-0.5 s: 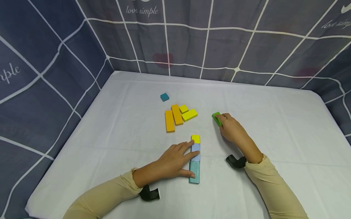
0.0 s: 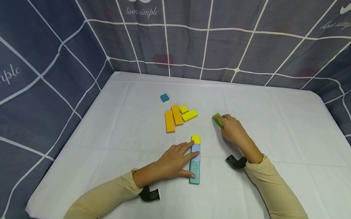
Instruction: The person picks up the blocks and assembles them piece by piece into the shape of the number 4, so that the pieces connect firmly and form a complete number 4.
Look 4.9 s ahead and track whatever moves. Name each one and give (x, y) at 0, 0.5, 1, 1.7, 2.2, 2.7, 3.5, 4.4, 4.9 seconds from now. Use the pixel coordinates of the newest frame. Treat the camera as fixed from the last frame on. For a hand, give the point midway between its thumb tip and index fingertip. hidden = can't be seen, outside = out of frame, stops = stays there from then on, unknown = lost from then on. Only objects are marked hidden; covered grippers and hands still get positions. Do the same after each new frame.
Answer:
green block: (219, 120) (219, 121) (218, 123) (215, 129) (213, 131) (212, 133) (210, 138) (208, 141) (208, 141)
right hand: (219, 122) (219, 123) (218, 125) (215, 131) (213, 133) (212, 135) (210, 140) (208, 143) (208, 144)

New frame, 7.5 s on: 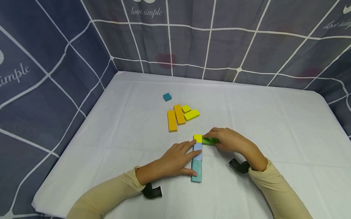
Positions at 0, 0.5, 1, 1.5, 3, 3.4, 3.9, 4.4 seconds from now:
right hand: (209, 142) (208, 143) (206, 141) (193, 117) (174, 115) (172, 117) stops

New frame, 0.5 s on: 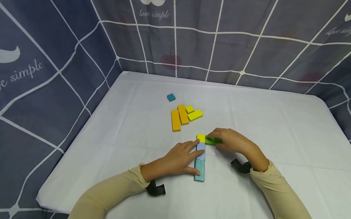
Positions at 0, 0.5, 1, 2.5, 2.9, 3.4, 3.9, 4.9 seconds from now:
long orange block: (183, 115) (183, 115) (183, 115) (182, 115) (182, 116) (182, 118) (182, 117) (191, 116)
right hand: (212, 143) (210, 141) (197, 117) (178, 115) (177, 117) (177, 120) (177, 119) (185, 118)

